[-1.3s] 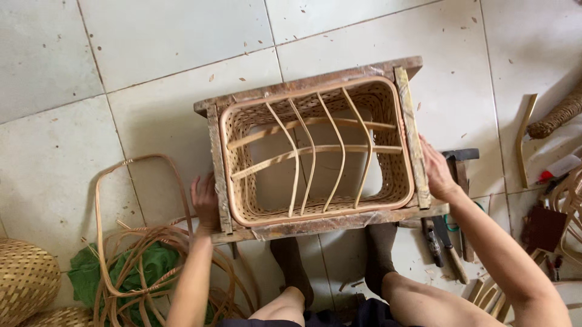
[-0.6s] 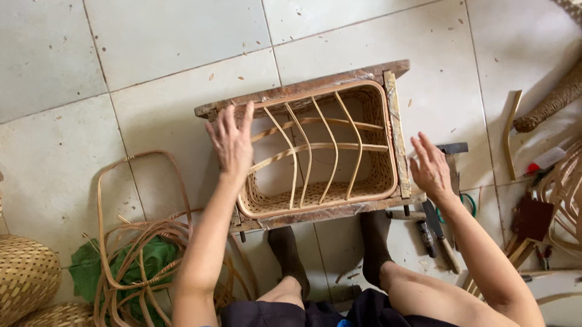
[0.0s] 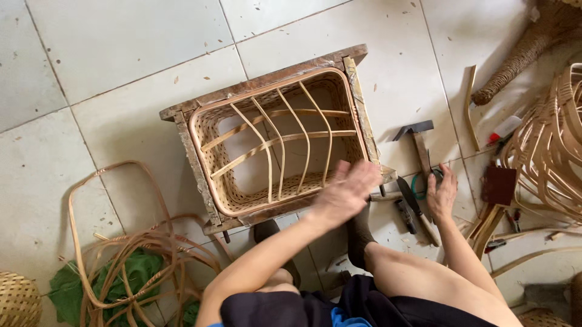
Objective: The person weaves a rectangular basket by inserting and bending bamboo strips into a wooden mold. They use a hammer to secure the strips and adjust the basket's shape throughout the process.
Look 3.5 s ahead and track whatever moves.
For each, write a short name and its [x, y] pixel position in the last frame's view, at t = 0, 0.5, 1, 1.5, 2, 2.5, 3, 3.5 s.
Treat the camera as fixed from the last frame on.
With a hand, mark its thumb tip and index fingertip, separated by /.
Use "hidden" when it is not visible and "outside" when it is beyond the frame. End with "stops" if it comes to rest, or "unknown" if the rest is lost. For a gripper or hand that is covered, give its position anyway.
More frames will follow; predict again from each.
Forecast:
wooden mold with yellowish end panel and basket: [276, 143] [238, 114] [38, 22] [45, 28] stops
hammer with long wooden handle: [425, 165] [426, 162] [431, 165] outside outside [423, 15] [432, 149] [432, 190]
dark brown wooden mold with basket: hidden hidden hidden hidden hidden outside [379, 30] [316, 33]
left hand: [351, 178]/[369, 165] [325, 138]/[352, 144] [139, 92]/[124, 55] [217, 168]/[211, 152] [225, 171]/[226, 157] [282, 119]/[291, 99] [396, 145]/[386, 100] [238, 104]/[253, 74]
right hand: [430, 172]/[441, 159] [425, 196]/[437, 189] [437, 199]/[431, 210] outside outside [401, 70]/[401, 82] [404, 202]/[403, 203] [417, 222]/[419, 224]

